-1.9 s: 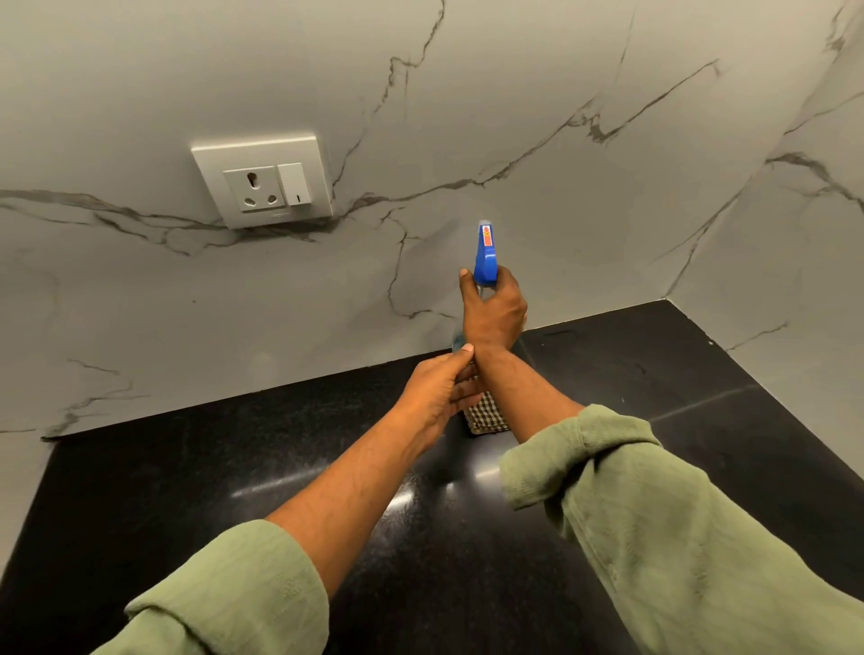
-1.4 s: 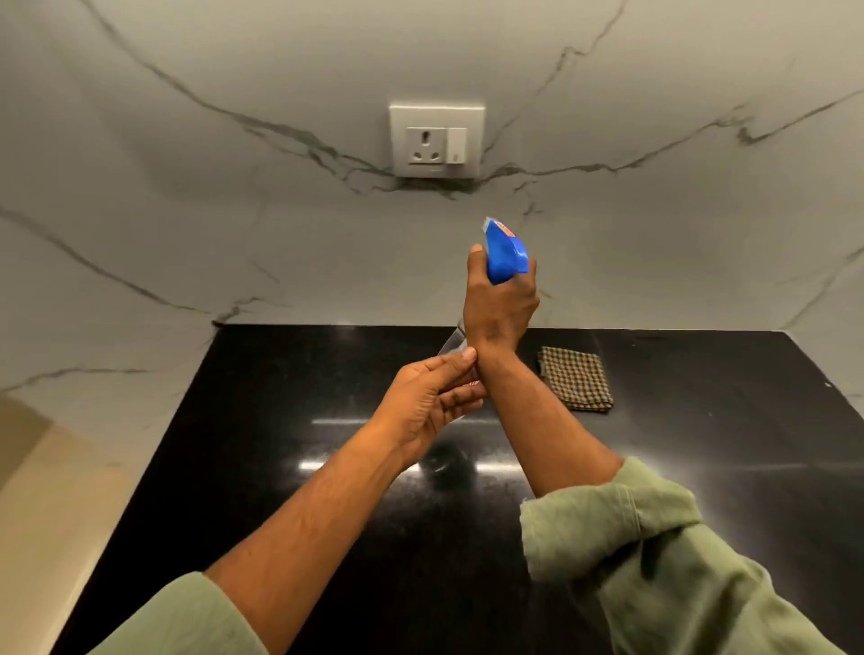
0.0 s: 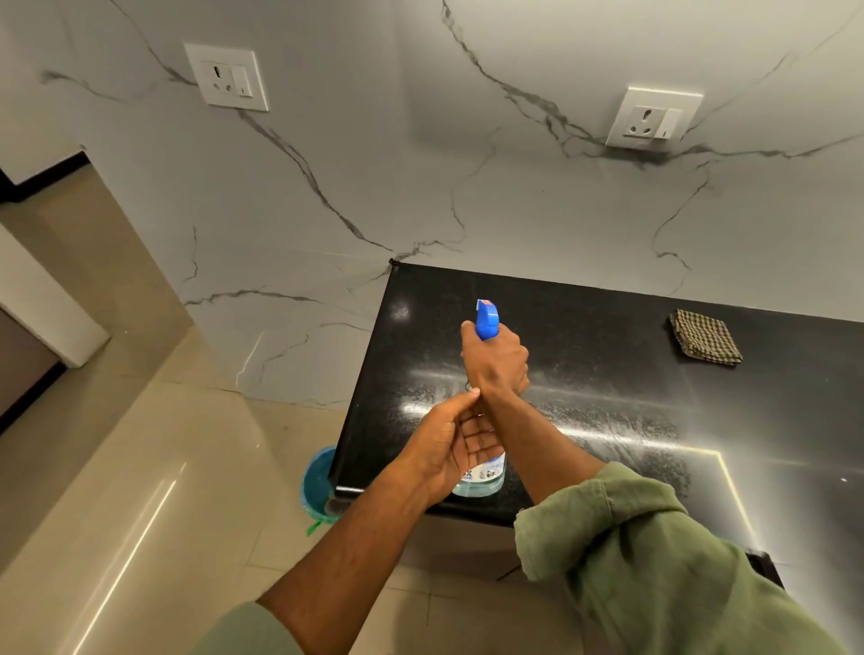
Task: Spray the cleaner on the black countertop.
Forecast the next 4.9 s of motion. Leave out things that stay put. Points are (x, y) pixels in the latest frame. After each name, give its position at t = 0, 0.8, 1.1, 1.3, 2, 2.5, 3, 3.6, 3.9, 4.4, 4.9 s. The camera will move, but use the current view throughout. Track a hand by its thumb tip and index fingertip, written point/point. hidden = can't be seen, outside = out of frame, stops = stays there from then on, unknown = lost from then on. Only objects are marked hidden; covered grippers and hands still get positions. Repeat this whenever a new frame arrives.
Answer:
clear spray bottle with blue trigger: (482, 405) (460, 403) (468, 420) (473, 438) (517, 510) (538, 534) (575, 549) (617, 562) (614, 529) (609, 495) (609, 438)
left hand: (478, 393)/(500, 409) (454, 387)/(482, 401) (470, 401)/(493, 418) (473, 417)/(497, 433) (524, 487)/(545, 503) (539, 510)/(558, 523) (591, 527)/(610, 545) (640, 536)/(656, 560) (641, 509)/(655, 530) (628, 473)/(637, 493) (637, 422)/(652, 444)
right hand: (470, 319)/(474, 342) (447, 312)/(453, 339) (451, 324)/(460, 352) (440, 341)/(453, 367) (452, 410)/(470, 427) (452, 445)/(474, 455) (513, 439)/(529, 456) (566, 445)/(583, 469) (572, 416)/(586, 447) (571, 383)/(582, 414) (582, 334)/(592, 362)

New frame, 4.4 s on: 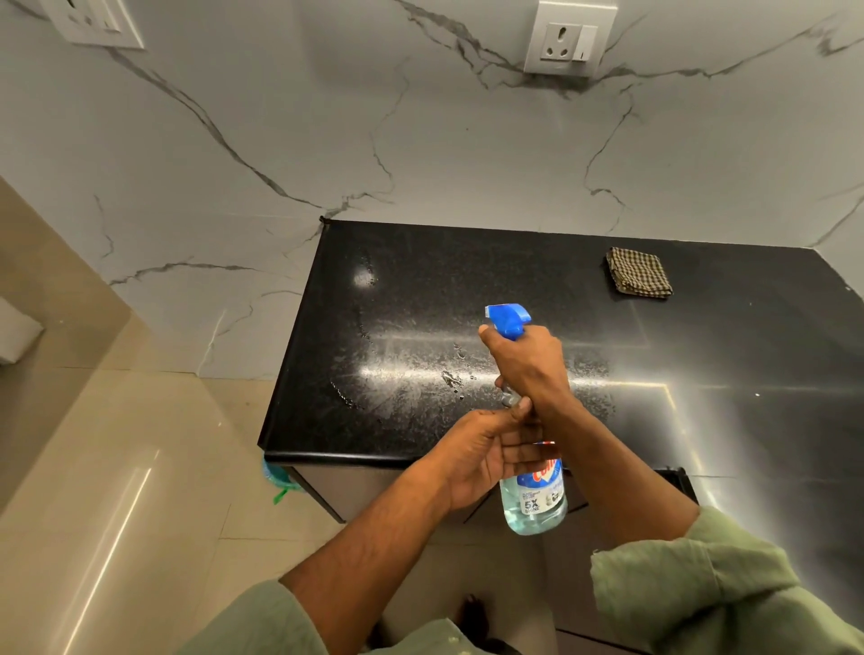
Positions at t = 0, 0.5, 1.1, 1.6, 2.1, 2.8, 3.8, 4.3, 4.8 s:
clear spray bottle with blue trigger: (524, 429) (523, 375) (510, 332) (553, 328) (588, 355) (622, 420) (611, 539) (597, 495) (560, 469)
left hand: (532, 405)/(547, 424) (538, 354)/(557, 375) (520, 309)/(541, 332) (566, 310)/(591, 334) (608, 335)/(628, 369) (647, 406)/(670, 442) (650, 537)/(666, 574) (646, 506)/(661, 539) (598, 473)/(614, 507)
right hand: (485, 324)/(498, 354) (493, 273)/(506, 301) (484, 233)/(496, 262) (547, 226)/(552, 256) (589, 253)/(595, 279) (636, 312)/(634, 346) (589, 427)/(604, 460) (588, 391)/(599, 423) (554, 370)/(564, 401)

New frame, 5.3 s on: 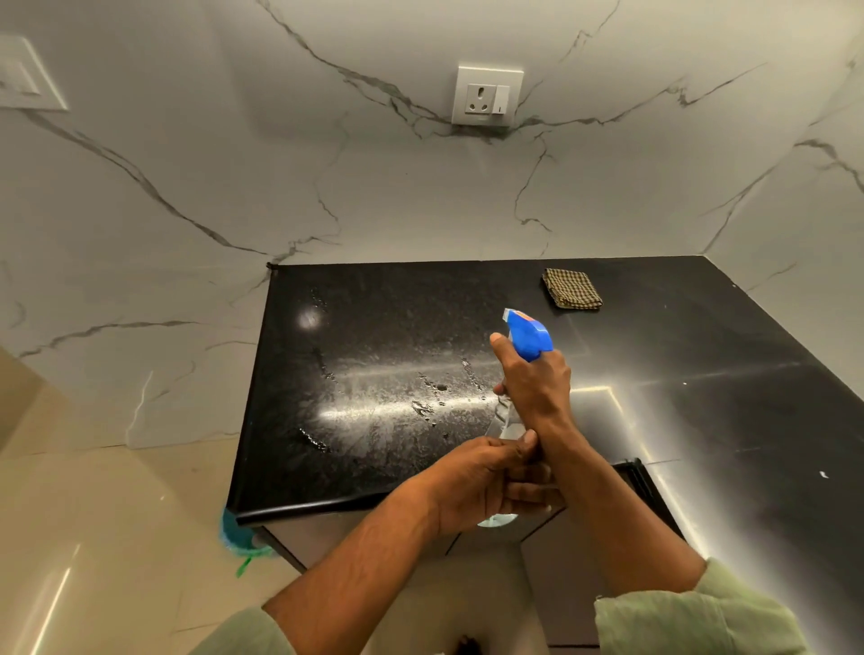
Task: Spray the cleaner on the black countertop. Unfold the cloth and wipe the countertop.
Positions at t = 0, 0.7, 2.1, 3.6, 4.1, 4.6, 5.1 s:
clear spray bottle with blue trigger: (508, 425) (490, 359) (556, 225) (580, 224) stops
tan and black checked cloth: (572, 289) (572, 289) (572, 289) (576, 275) (574, 270) (546, 215) (480, 227)
left hand: (543, 432)/(559, 461) (475, 355)/(483, 354) (533, 227)/(521, 210) (523, 264)/(515, 250) (525, 273)/(519, 262) (548, 232)/(527, 221) (410, 222)/(421, 225)
right hand: (498, 337)/(510, 369) (485, 283)/(491, 307) (564, 168)/(564, 188) (544, 293)/(566, 285) (569, 280)/(567, 278) (535, 218)/(527, 215) (514, 211)/(507, 215)

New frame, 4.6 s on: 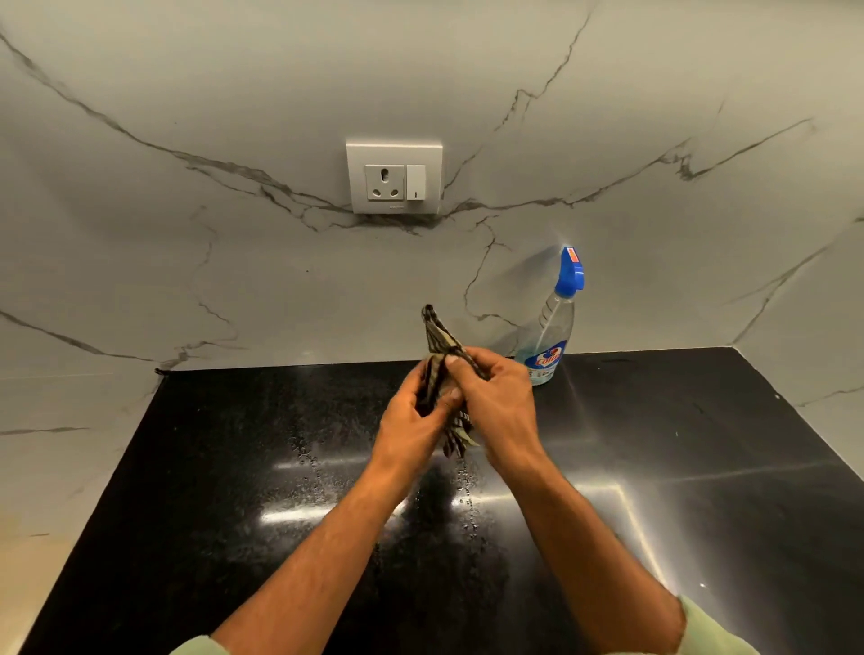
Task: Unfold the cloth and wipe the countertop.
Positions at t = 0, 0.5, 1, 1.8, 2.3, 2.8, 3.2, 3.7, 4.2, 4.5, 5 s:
tan and black checked cloth: (445, 378) (312, 421) (64, 552) outside outside outside outside outside outside outside (218, 613)
left hand: (465, 387)/(446, 356) (232, 386)/(256, 388) (35, 413)/(85, 428) outside outside outside outside outside outside outside (49, 467)/(45, 467)
right hand: (449, 360)/(436, 356) (406, 359)/(402, 360) (269, 454)/(264, 465) (118, 383)/(88, 401) (40, 388)/(68, 320) (53, 360)/(60, 309) (65, 379)/(112, 389) (253, 384)/(244, 375) (403, 380)/(381, 367) (403, 348)/(393, 365) (387, 433)/(408, 419)

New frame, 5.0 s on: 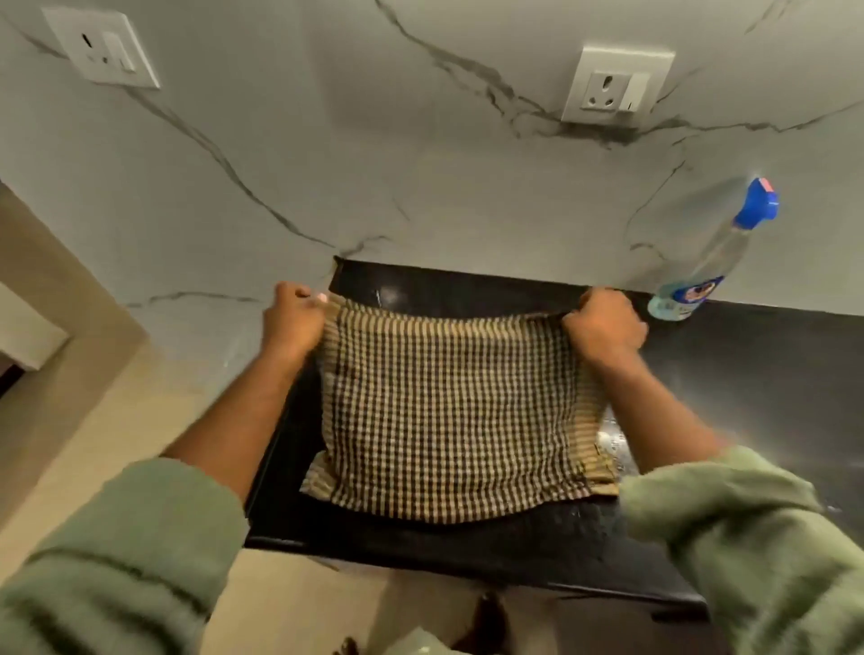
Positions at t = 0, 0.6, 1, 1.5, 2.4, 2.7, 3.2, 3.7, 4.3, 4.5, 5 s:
tan and black checked cloth: (456, 412) (455, 428) (458, 423) (440, 433) (416, 438) (405, 444) (388, 435) (393, 412) (396, 397) (389, 426) (386, 398)
left hand: (322, 296)/(310, 298) (381, 462)/(374, 421) (335, 459)/(322, 421) (319, 481)/(317, 442) (308, 479)/(301, 434) (301, 469)/(297, 431) (304, 467)/(292, 427) (297, 466)/(288, 428) (299, 464)/(287, 425) (295, 468)/(281, 427) (305, 471)/(291, 428)
right hand: (569, 320)/(583, 313) (395, 438)/(414, 395) (351, 438)/(376, 389) (321, 460)/(345, 410) (327, 427)/(344, 393) (329, 456)/(344, 414) (303, 461)/(318, 411) (312, 425)/(339, 381) (313, 391)/(355, 356) (312, 458)/(339, 403) (320, 390)/(347, 352)

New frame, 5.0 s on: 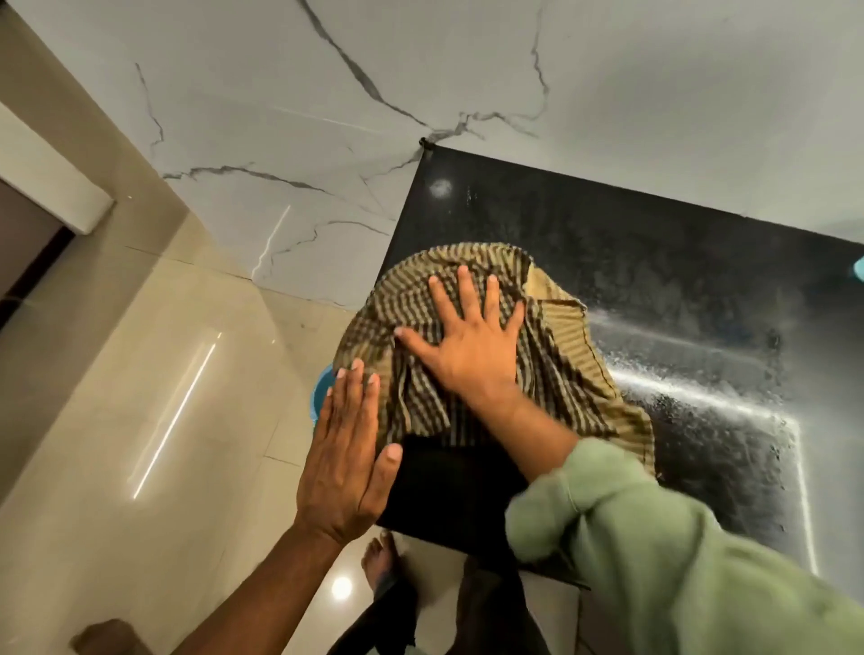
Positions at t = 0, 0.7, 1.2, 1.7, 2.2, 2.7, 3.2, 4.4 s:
tan and black checked cloth: (486, 348) (490, 341) (524, 293) (484, 253) (511, 294) (522, 220) (582, 239) (589, 413)
left hand: (391, 437)/(372, 377) (404, 434)/(385, 382) (405, 438)/(386, 383) (407, 421)/(390, 366) (448, 380)/(424, 328) (445, 378)/(426, 327) (448, 376)/(422, 327) (443, 391)/(429, 330)
right hand: (406, 329)/(439, 280) (384, 321)/(416, 274) (464, 266)/(504, 236) (436, 223)/(471, 194) (438, 301)/(449, 251) (493, 196)/(506, 173) (517, 211)/(548, 190) (561, 419)/(585, 367)

